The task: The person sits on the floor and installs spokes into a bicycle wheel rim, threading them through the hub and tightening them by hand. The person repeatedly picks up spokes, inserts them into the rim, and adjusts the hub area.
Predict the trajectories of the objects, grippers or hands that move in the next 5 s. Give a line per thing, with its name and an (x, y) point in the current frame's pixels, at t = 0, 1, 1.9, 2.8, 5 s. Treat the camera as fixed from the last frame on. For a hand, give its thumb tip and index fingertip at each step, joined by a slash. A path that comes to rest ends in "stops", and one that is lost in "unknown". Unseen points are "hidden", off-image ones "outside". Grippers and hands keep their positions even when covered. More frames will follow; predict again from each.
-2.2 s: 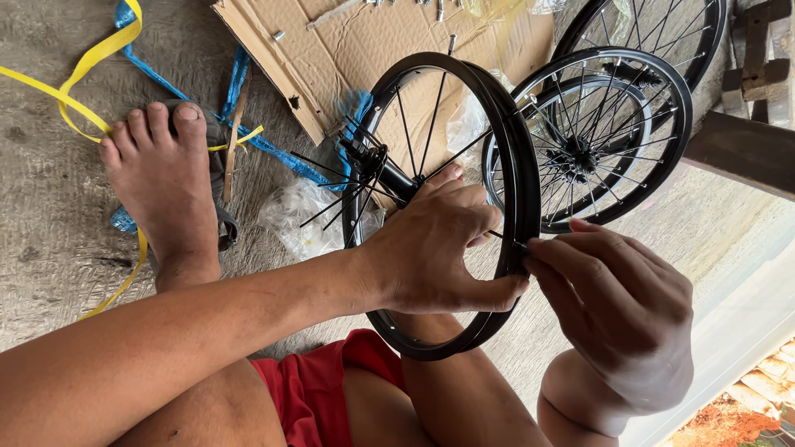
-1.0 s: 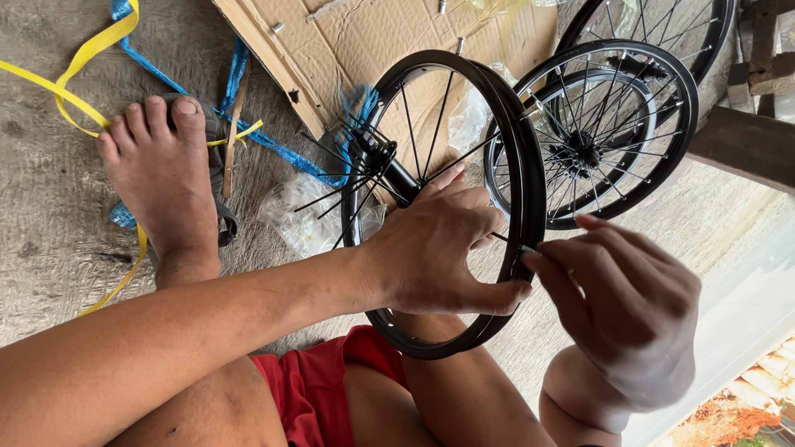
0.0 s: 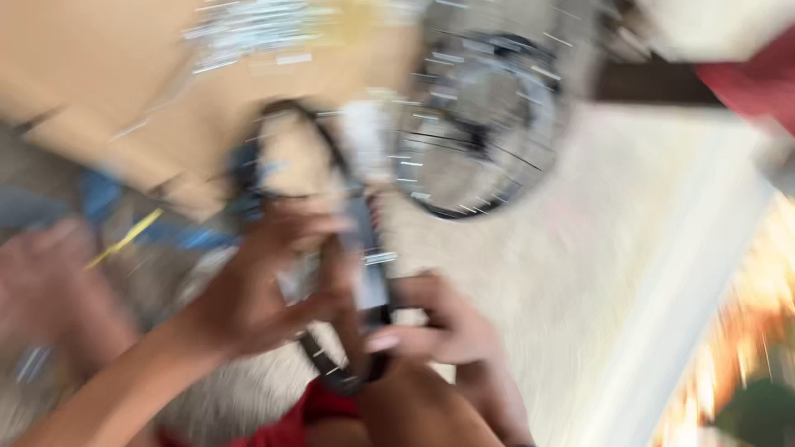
black bicycle wheel with hub and loose spokes: (320, 242) (355, 239) (348, 230) (343, 229) hidden
silver spoke nipple: (380, 257) (405, 236) (431, 215) (437, 212) hidden
left hand: (340, 297)/(332, 226) (317, 272)/(310, 276) (356, 271)/(365, 277) (366, 265)/(376, 276) unknown
right hand: (380, 350)/(374, 323) (405, 319)/(390, 307) (433, 305)/(412, 285) (424, 303)/(415, 281) (380, 210)/(393, 194)

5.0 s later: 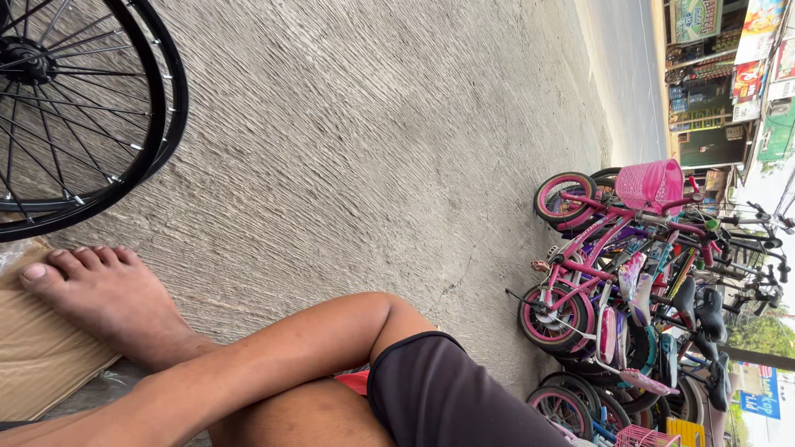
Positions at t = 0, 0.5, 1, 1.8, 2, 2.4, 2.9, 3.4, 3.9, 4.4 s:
right hand: (33, 279)/(9, 251) (40, 278)/(8, 245) (31, 277)/outside outside outside outside outside outside outside outside

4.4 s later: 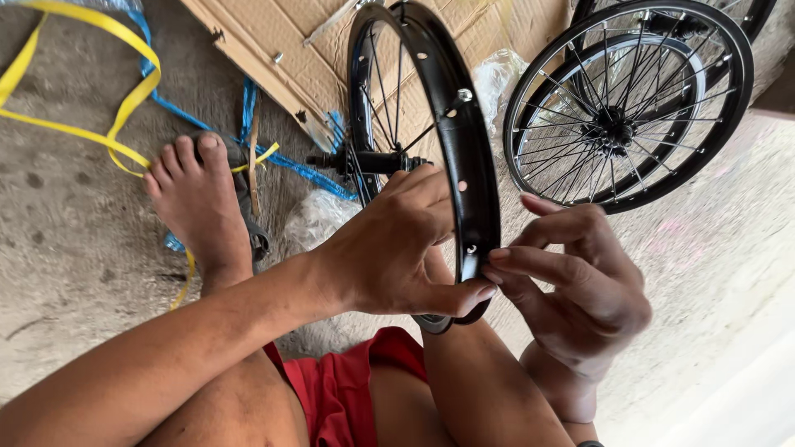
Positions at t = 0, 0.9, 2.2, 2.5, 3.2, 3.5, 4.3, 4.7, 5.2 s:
silver spoke nipple: (463, 94) (482, 95) (500, 98) (501, 95) (501, 94) (500, 86) (509, 87) stops
silver spoke nipple: (486, 262) (484, 255) (484, 256) (490, 251) (489, 254) (492, 250) (499, 250) stops
left hand: (487, 302)/(477, 249) (494, 307)/(451, 247) (496, 308)/(449, 241) (495, 310)/(447, 243) (497, 309)/(449, 241) (497, 305)/(447, 237) (501, 308)/(449, 237) (501, 310)/(455, 238) (504, 309)/(456, 235)
right hand: (486, 273)/(505, 250) (478, 268)/(499, 241) (483, 267)/(491, 245) (490, 265)/(501, 242) (491, 276)/(499, 247) (490, 261)/(502, 232) (500, 259)/(509, 237) (500, 258)/(505, 236) (497, 260)/(509, 241)

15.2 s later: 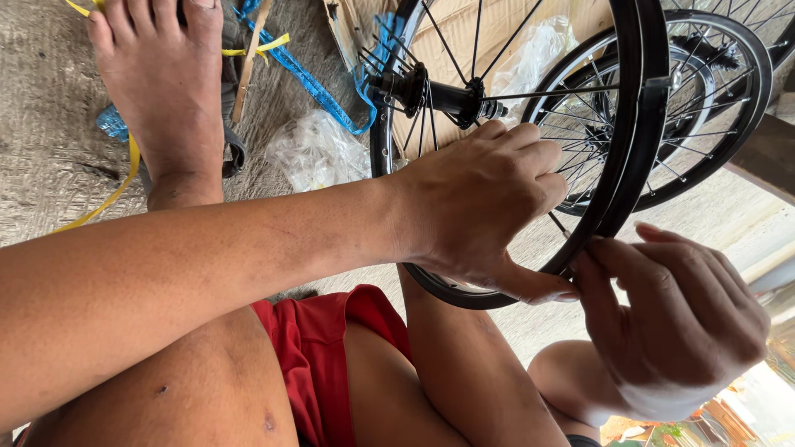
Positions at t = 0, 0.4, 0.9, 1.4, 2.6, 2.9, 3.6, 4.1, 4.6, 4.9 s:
silver spoke nipple: hidden hidden hidden hidden (669, 54) (675, 55) (669, 58) (663, 59) (659, 48) (652, 76)
silver spoke nipple: (568, 235) (563, 239) (564, 235) (570, 232) (585, 210) (591, 210) (584, 212) (577, 216) (572, 217) (569, 227)
left hand: (567, 309)/(510, 212) (565, 313)/(510, 215) (559, 309)/(501, 216) (563, 312)/(496, 217) (488, 168)/(466, 137) (444, 122)/(444, 115) (453, 123)/(444, 76) (448, 122)/(437, 97) (445, 124)/(457, 66) (447, 118)/(462, 65)
right hand: (572, 248)/(603, 236) (569, 257)/(603, 240) (570, 253)/(606, 234) (586, 244)/(605, 236) (629, 219)/(583, 184) (639, 217)/(592, 178) (660, 200)/(598, 169) (459, 123)/(468, 121) (450, 123)/(472, 84) (452, 125)/(468, 79)

